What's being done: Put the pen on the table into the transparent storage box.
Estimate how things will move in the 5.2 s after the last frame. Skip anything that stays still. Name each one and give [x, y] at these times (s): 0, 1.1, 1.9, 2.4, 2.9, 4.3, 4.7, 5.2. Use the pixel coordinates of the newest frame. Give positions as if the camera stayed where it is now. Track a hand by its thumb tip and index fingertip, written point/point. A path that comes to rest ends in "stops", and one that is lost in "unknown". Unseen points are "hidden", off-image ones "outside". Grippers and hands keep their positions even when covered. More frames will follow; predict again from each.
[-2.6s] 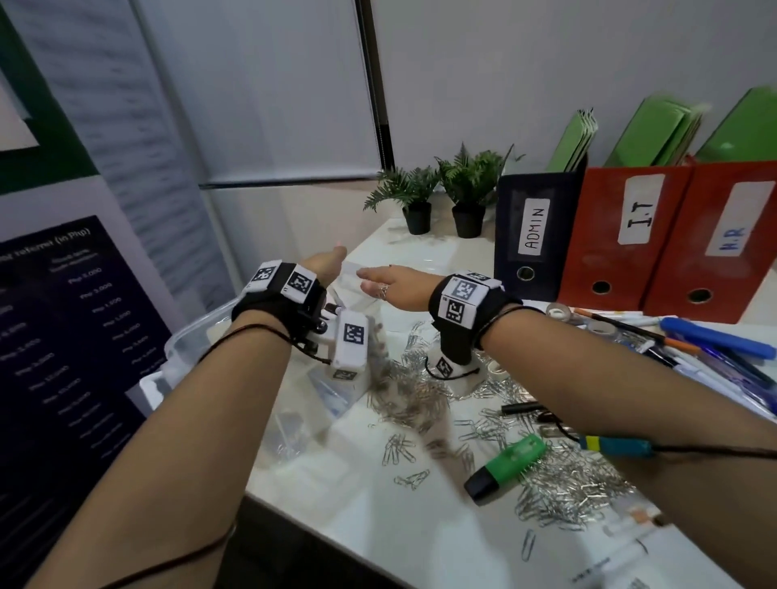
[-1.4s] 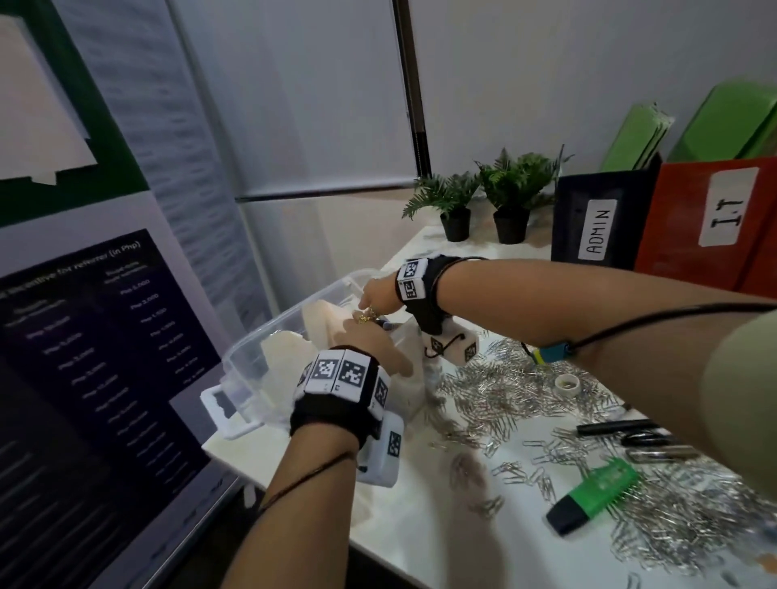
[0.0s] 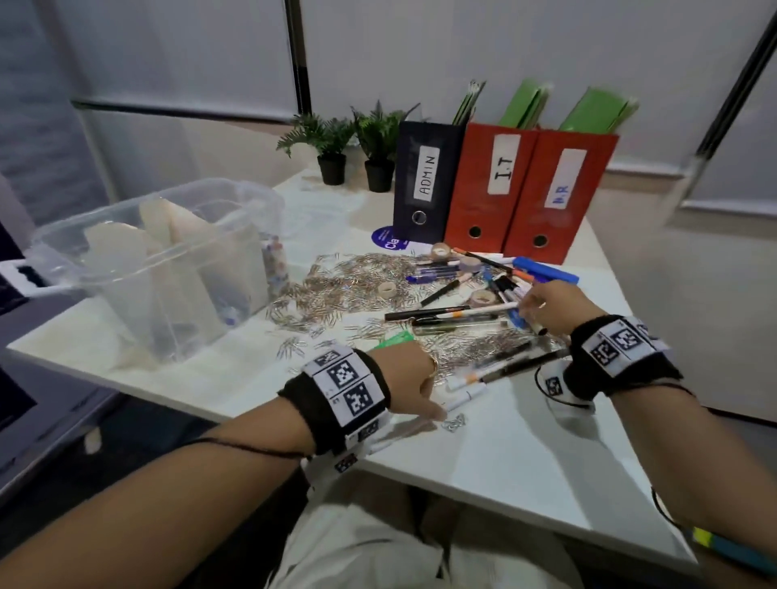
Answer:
white pen with orange band: hidden hidden [449, 252] [443, 186] [332, 180] [337, 217] [246, 186] [223, 185]
left hand: [448, 410]/[419, 400] [409, 275]/[401, 278] [441, 305]/[421, 291] [395, 264]/[384, 262] [217, 182]/[204, 185] [256, 188]/[238, 202] [250, 263]/[186, 205] [247, 266]/[189, 203]
right hand: [529, 309]/[523, 313] [472, 287]/[470, 283] [477, 254]/[470, 257] [467, 219]/[457, 212] [341, 215]/[332, 205] [360, 240]/[339, 222] [270, 192]/[271, 186] [240, 157]/[245, 165]

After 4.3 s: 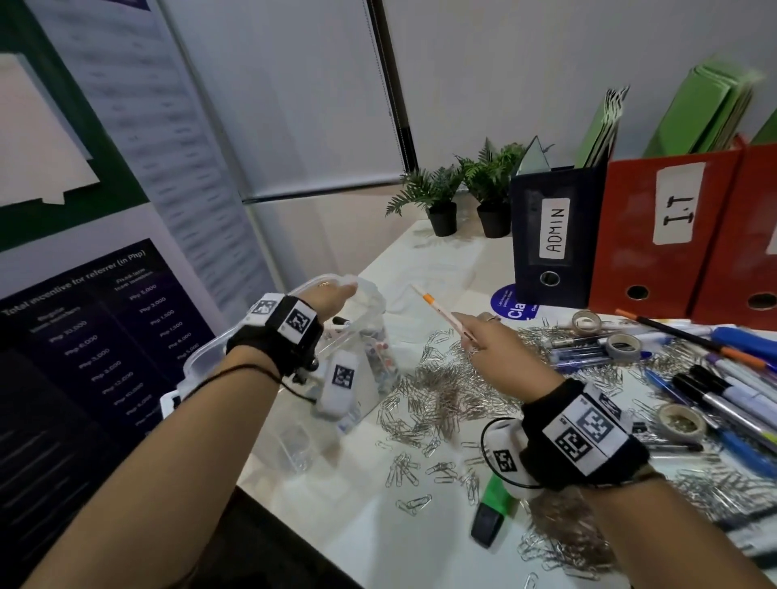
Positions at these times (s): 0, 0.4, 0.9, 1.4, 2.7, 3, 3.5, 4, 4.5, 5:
green highlighter: [492, 510] [492, 510] [492, 510] [492, 510] [492, 510] [492, 510] [492, 510] [492, 510] [492, 510] [479, 534]
white pen with orange band: [443, 313] [343, 300] [326, 294] hidden hidden hidden hidden hidden hidden hidden
silver marker: [732, 413] [732, 413] [732, 413] [732, 413] [732, 413] [761, 432] [451, 281] [302, 260] hidden hidden
pale lilac marker: hidden hidden hidden hidden hidden [774, 413] [486, 277] hidden hidden hidden
left hand: [358, 286]/[345, 297] [355, 372]/[297, 315] [352, 375]/[300, 312] [349, 335]/[308, 298] [727, 432]/[741, 417] [717, 409]/[727, 388] [423, 273]/[435, 253] [298, 277]/[293, 269] [360, 287]/[346, 273] [352, 333]/[345, 323]
right hand: [472, 340]/[446, 317] [366, 304]/[368, 293] [339, 266]/[344, 270] [330, 292]/[336, 269] outside outside [502, 275]/[502, 274] [345, 307]/[356, 286] [446, 335]/[438, 325] [504, 477]/[483, 460]

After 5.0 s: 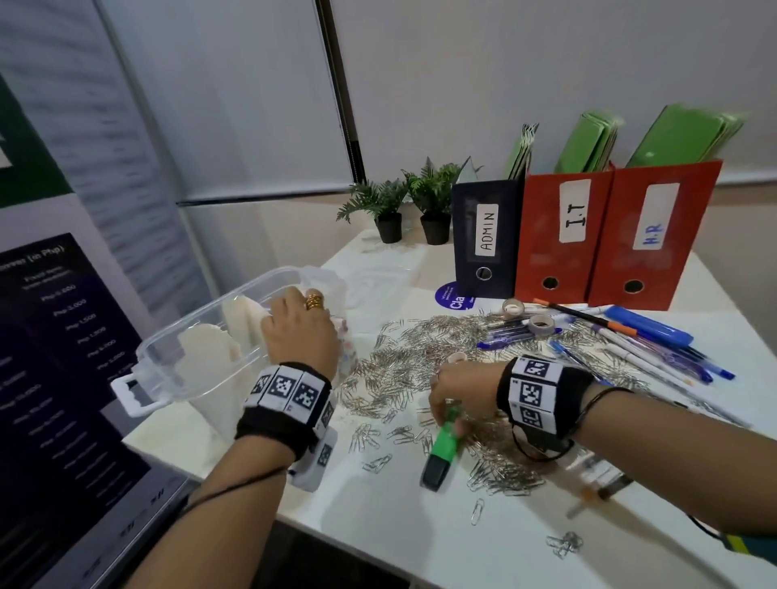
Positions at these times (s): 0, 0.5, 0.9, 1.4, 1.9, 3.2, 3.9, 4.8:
green highlighter: [442, 449] [362, 278] [308, 305] hidden hidden hidden hidden hidden
bunch of white pens: hidden hidden hidden hidden hidden [640, 358] [641, 289] [609, 323]
left hand: [319, 311]/[310, 304] [304, 310]/[292, 323] [310, 310]/[302, 318] [432, 328]/[440, 309] outside [506, 346]/[507, 341] [514, 352]/[508, 343] [535, 309]/[537, 311]
right hand: [453, 431]/[436, 421] [375, 286]/[371, 269] [322, 288]/[318, 271] [605, 321]/[608, 329] [659, 367]/[662, 371] [655, 389]/[682, 382] [643, 309]/[651, 297] [631, 332]/[633, 328]

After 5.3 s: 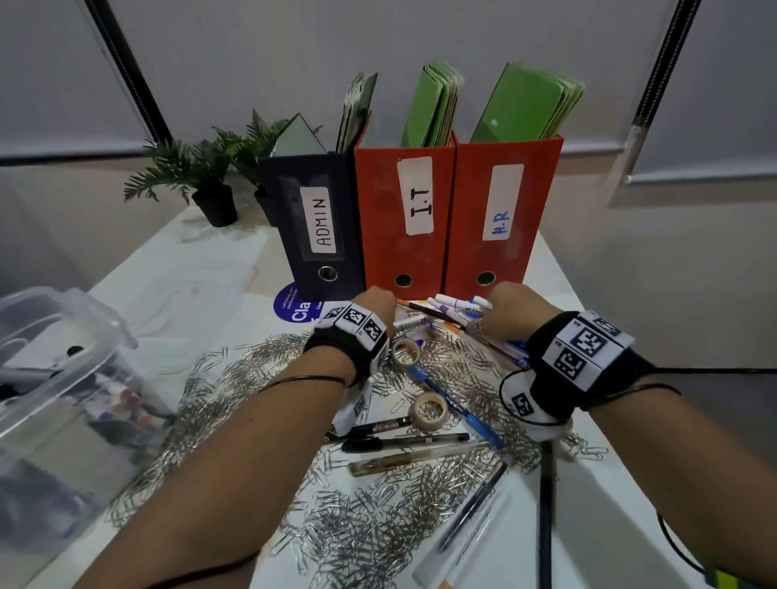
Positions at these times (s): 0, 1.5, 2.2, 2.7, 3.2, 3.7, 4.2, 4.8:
bunch of white pens: [464, 305] outside [46, 351] outside hidden hidden hidden hidden
left hand: [389, 324]/[385, 320] outside outside outside outside [56, 364]/[47, 300] [336, 370]/[339, 349] [344, 341]/[344, 334]
right hand: [468, 322]/[495, 323] [14, 336]/[49, 331] outside/[32, 312] [32, 306]/[44, 302] [19, 363]/[81, 364] [260, 338]/[261, 324] [434, 301]/[430, 306] [423, 321]/[435, 322]

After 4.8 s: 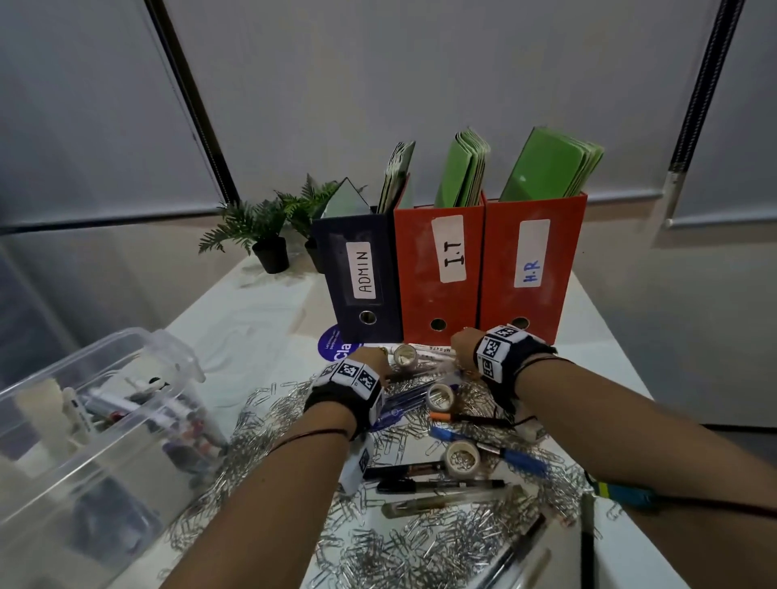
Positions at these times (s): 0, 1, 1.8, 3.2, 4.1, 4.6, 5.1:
white pen with black lettering: [437, 351] [315, 249] hidden hidden hidden hidden hidden
small tape roll: [404, 356] [404, 356] [404, 356] [371, 324] hidden hidden hidden
small clear tape roll: [439, 397] [439, 397] [439, 397] [409, 365] outside hidden hidden
left hand: [381, 382]/[381, 375] [251, 325]/[247, 320] [72, 396]/[77, 340] [371, 318]/[359, 328] outside outside [152, 446]/[149, 380]
right hand: [458, 365]/[470, 366] [339, 268]/[335, 277] [150, 360]/[151, 333] [404, 377]/[422, 378] outside outside [316, 385]/[315, 384]

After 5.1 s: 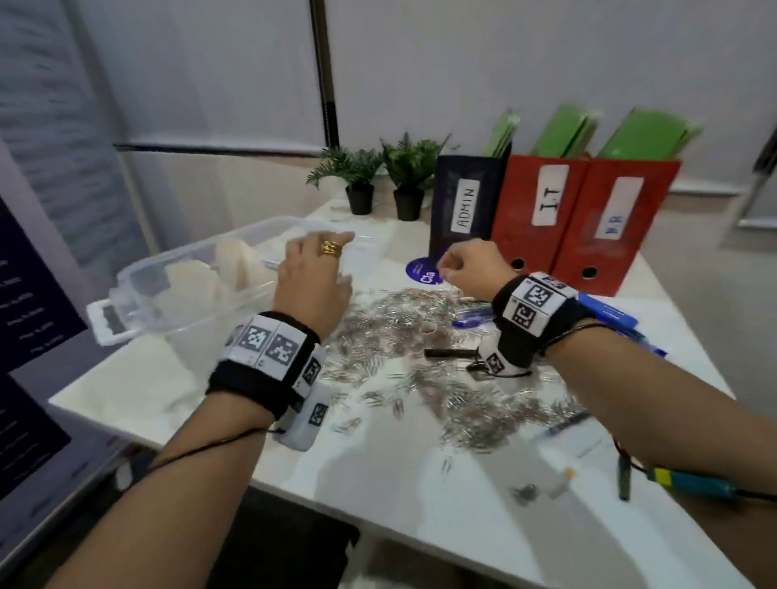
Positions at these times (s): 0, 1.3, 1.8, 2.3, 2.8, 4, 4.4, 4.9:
pair of black pens: [452, 355] [452, 355] [452, 355] [452, 355] [452, 355] [504, 351] [487, 330] [270, 197]
blue pen: [471, 322] [471, 322] [471, 322] [471, 322] [471, 322] [474, 323] [463, 283] [329, 223]
beige tape roll: hidden [454, 261] [175, 252] hidden hidden hidden hidden hidden
small white tape roll: [427, 330] [377, 229] [147, 274] hidden hidden hidden hidden hidden
left hand: [347, 273]/[348, 230] [376, 229]/[373, 216] [156, 278]/[135, 268] [156, 254]/[150, 251] [398, 289]/[399, 273] [494, 370]/[470, 362] [459, 332]/[450, 328] [253, 237]/[245, 240]
right hand: [444, 268]/[438, 270] [440, 251]/[450, 265] [170, 249]/[184, 252] [191, 238]/[184, 226] [479, 278]/[465, 285] [483, 327]/[494, 316] [470, 293]/[479, 293] [317, 219]/[324, 233]

